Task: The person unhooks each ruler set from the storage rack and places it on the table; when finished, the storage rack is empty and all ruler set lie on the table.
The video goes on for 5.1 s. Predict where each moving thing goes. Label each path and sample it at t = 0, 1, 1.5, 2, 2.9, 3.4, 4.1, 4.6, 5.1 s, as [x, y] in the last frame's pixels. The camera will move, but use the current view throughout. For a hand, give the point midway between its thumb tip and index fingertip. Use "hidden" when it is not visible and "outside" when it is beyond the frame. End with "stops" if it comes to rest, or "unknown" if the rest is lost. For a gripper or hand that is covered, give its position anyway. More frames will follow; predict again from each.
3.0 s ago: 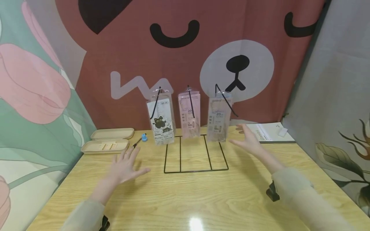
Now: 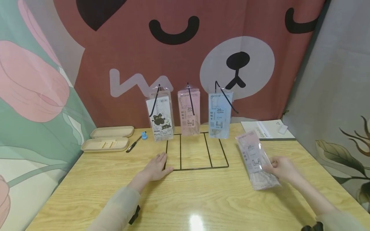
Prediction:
grey-pink ruler set: [257, 160] [245, 164] stops
blue ruler set: [220, 114] [220, 114] [219, 114] [225, 129] [259, 149] [279, 162] [276, 166] stops
right hand: [267, 168] [234, 130] [221, 125] [228, 142] unknown

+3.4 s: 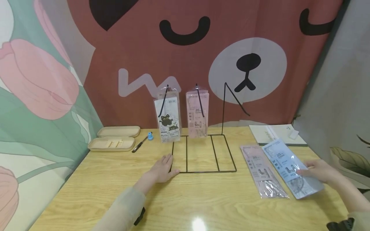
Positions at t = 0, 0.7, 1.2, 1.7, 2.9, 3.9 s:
pink ruler set: [198, 114] [198, 114] [198, 114] [198, 114] [196, 120] [204, 148]
right hand: [302, 171] [266, 152] [222, 137] [211, 128] [199, 134] [209, 165]

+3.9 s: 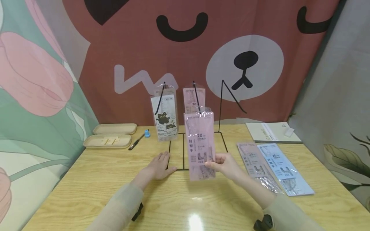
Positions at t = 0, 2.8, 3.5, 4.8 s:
pink ruler set: [201, 145] [307, 167] stops
left hand: [174, 160] [174, 160] [174, 159] [169, 153]
right hand: [206, 163] [308, 155] [235, 155] unknown

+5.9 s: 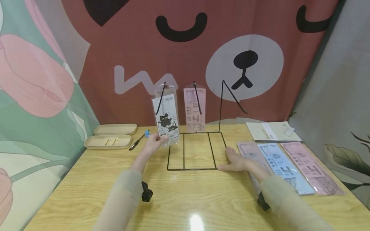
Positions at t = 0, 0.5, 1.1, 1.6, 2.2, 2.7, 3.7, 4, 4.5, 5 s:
white cat-print ruler set: [166, 119] [161, 136] [145, 146] [148, 166] [153, 161] stops
grey-pink ruler set: hidden [168, 108] [168, 108] [168, 108] [168, 108] [168, 108] [168, 111] [168, 111] [168, 117] [161, 132]
left hand: [169, 137] [166, 152] [146, 163] [146, 176] [144, 148] [157, 131] [168, 123] [172, 124] [172, 131] [165, 148]

